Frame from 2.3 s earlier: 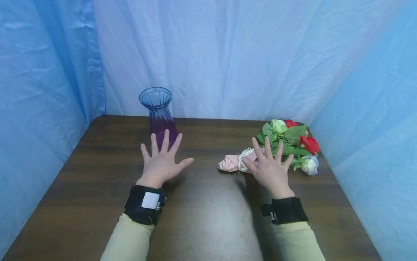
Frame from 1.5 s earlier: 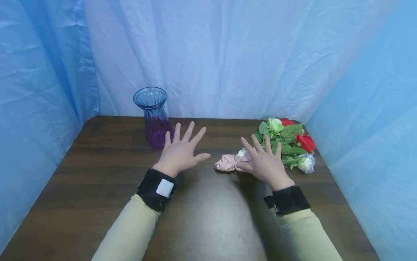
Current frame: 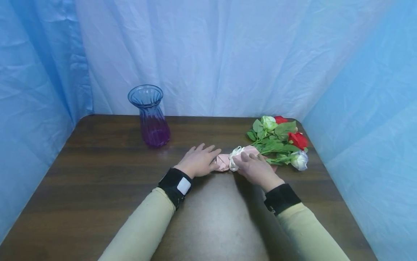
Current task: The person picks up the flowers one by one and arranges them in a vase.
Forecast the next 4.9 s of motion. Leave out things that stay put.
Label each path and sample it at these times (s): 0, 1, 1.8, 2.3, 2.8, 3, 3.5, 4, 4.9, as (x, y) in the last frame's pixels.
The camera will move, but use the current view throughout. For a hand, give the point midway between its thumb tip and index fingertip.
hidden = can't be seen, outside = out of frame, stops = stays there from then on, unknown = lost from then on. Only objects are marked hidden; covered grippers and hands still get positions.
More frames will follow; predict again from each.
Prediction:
pink wrapping paper: (240, 156) (243, 160) (243, 162) (248, 165) stops
left hand: (218, 157) (218, 159) (216, 159) (221, 158) (222, 161) (224, 160) (229, 159) (227, 158) (225, 156)
right hand: (233, 165) (234, 166) (232, 165) (231, 162) (239, 152) (242, 148) (242, 149) (240, 153) (241, 154)

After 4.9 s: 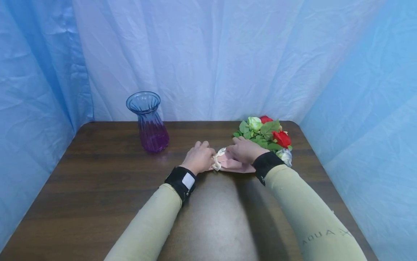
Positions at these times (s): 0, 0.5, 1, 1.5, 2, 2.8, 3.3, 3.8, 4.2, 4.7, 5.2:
left hand: (212, 158) (213, 157) (211, 156) (209, 156) (210, 155) (210, 153) (209, 152) (209, 151) (208, 150) (206, 150) (202, 149)

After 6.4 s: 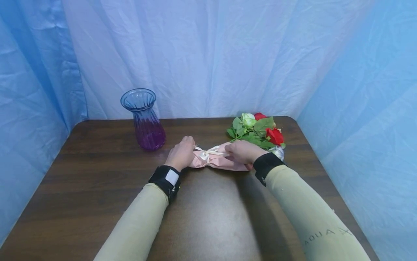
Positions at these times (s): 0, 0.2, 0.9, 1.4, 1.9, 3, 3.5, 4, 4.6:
left hand: (191, 148) (190, 148) (188, 149) (185, 148) (184, 148) (180, 143) (176, 142) (173, 142) (170, 142)
right hand: (227, 158) (227, 158) (230, 158) (230, 158) (232, 157) (238, 156) (241, 156) (244, 155) (247, 155)

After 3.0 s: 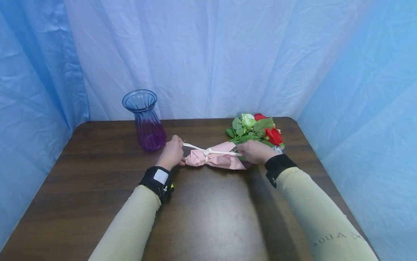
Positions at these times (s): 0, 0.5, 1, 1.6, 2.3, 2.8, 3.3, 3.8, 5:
left hand: (181, 144) (176, 142) (173, 142) (171, 143) (167, 142) (166, 144) (162, 144) (160, 145) (158, 141)
right hand: (238, 156) (241, 156) (243, 155) (247, 155) (250, 154) (251, 153) (255, 151) (258, 151) (264, 143)

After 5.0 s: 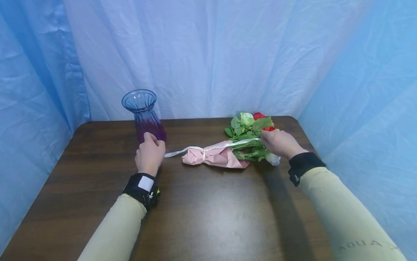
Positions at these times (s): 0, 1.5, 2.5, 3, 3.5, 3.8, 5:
left hand: (157, 140) (202, 155) (202, 159) (202, 160) (199, 164) stops
right hand: (262, 142) (212, 147) (215, 152) (218, 154) (218, 155) (218, 158) (217, 160)

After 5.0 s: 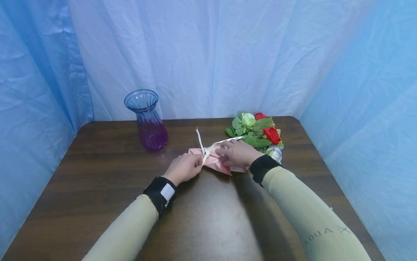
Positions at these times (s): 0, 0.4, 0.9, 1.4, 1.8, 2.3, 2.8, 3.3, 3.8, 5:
white ribbon: (205, 154) (204, 154) (202, 154) (198, 153) (188, 154) (176, 157) (168, 158) (157, 162) (151, 164) (151, 164)
left hand: (199, 167) (194, 170) (191, 174) (183, 176) (171, 172) (162, 163) (146, 164) (128, 168) (141, 158) (199, 160)
right hand: (218, 160) (218, 161) (218, 161) (219, 161) (219, 161) (218, 161) (219, 161) (219, 161) (218, 161) (222, 143)

